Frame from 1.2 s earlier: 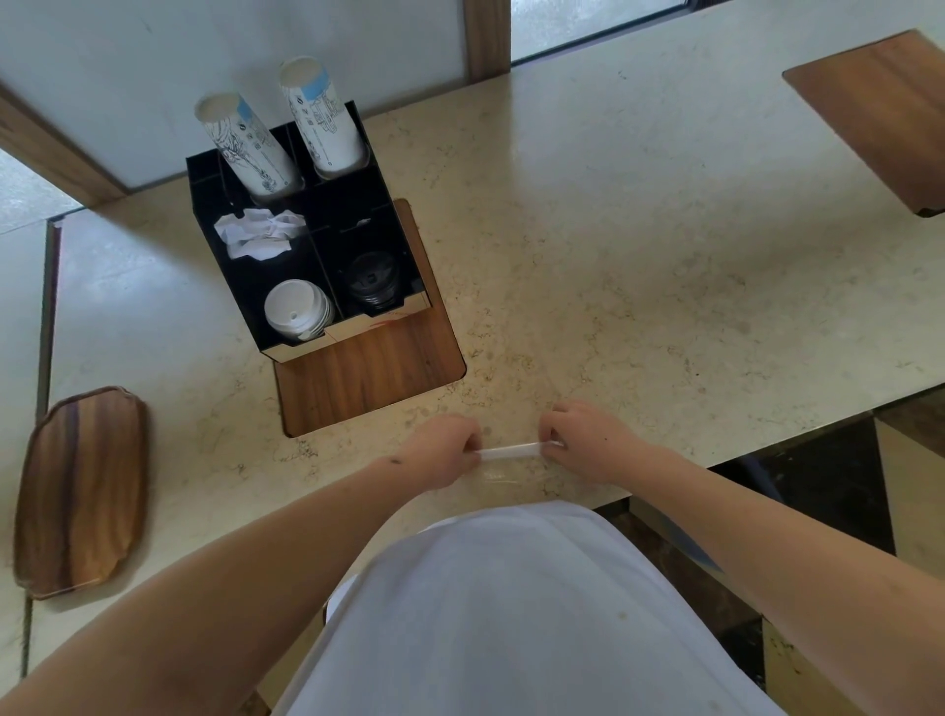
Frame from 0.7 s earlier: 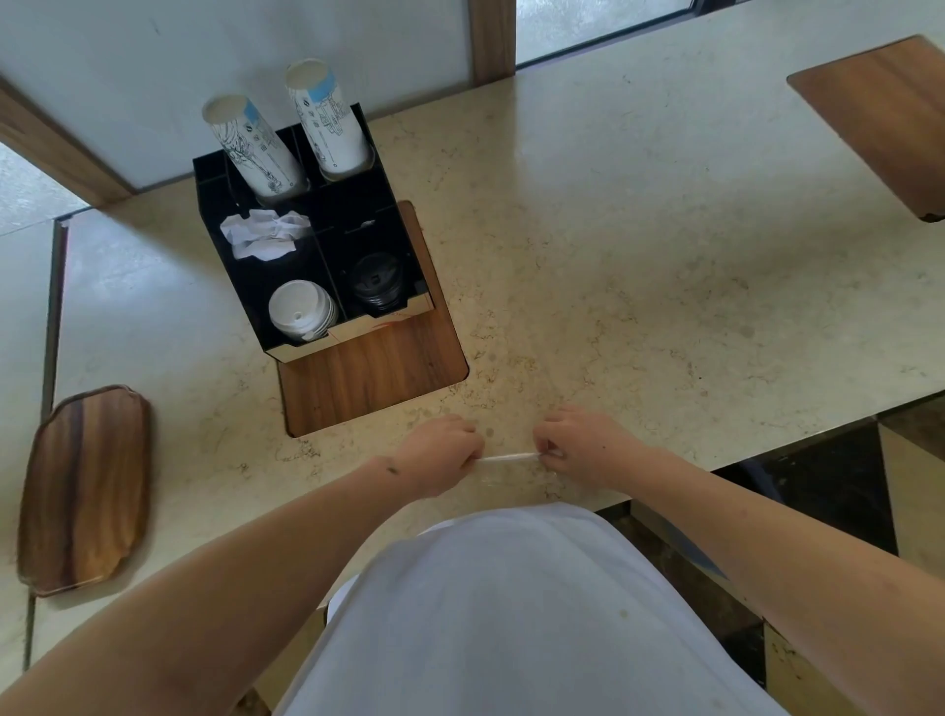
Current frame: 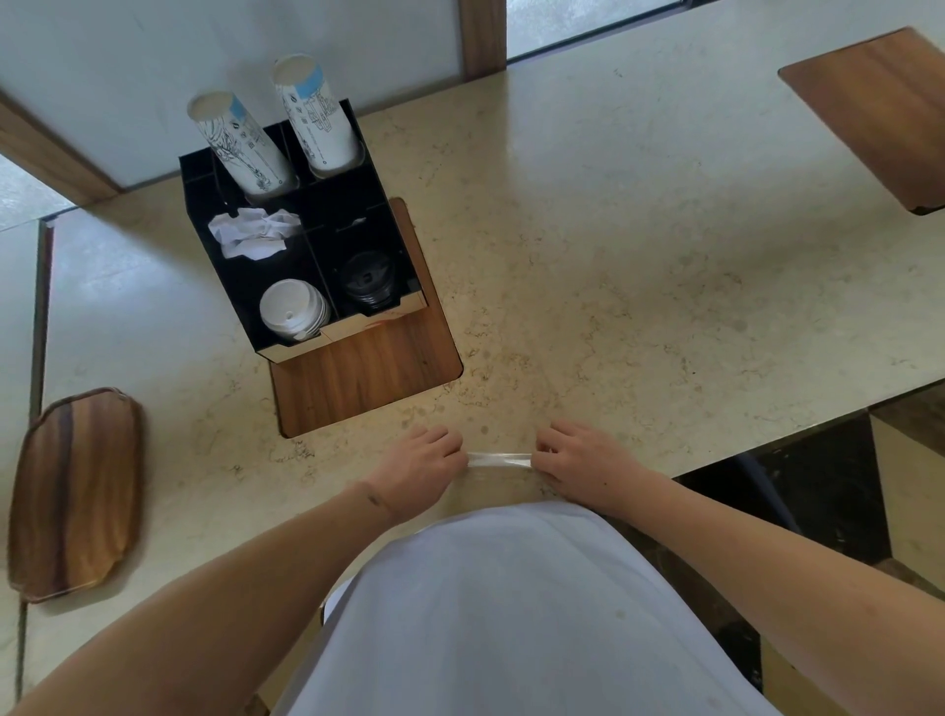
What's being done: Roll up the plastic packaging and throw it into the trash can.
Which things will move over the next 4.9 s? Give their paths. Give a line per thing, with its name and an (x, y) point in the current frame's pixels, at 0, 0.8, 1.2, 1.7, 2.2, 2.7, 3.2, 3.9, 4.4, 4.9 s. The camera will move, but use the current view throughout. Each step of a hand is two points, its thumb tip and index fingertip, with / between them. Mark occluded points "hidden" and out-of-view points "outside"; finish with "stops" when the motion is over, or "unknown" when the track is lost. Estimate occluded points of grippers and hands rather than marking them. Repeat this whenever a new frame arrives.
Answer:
clear plastic packaging with white strip: (499, 461) (491, 447) (490, 448) (479, 480) (501, 560) (598, 565) (777, 558) (806, 540) (771, 508) (769, 483)
left hand: (449, 469)/(456, 468) (474, 448)/(475, 451) (479, 448)/(479, 458) (442, 466)/(447, 477) (455, 518)/(456, 528) (565, 513)/(566, 523) (755, 495)/(739, 497) (808, 424)/(849, 379) (796, 427)/(836, 378) (793, 424)/(835, 375)
right hand: (550, 466)/(549, 470) (494, 447)/(496, 448) (490, 456)/(501, 470) (500, 485)/(503, 503) (542, 595)/(527, 594) (640, 613)/(629, 608) (815, 634)/(800, 618) (823, 584)/(819, 581) (802, 535)/(791, 533) (764, 522)/(759, 525)

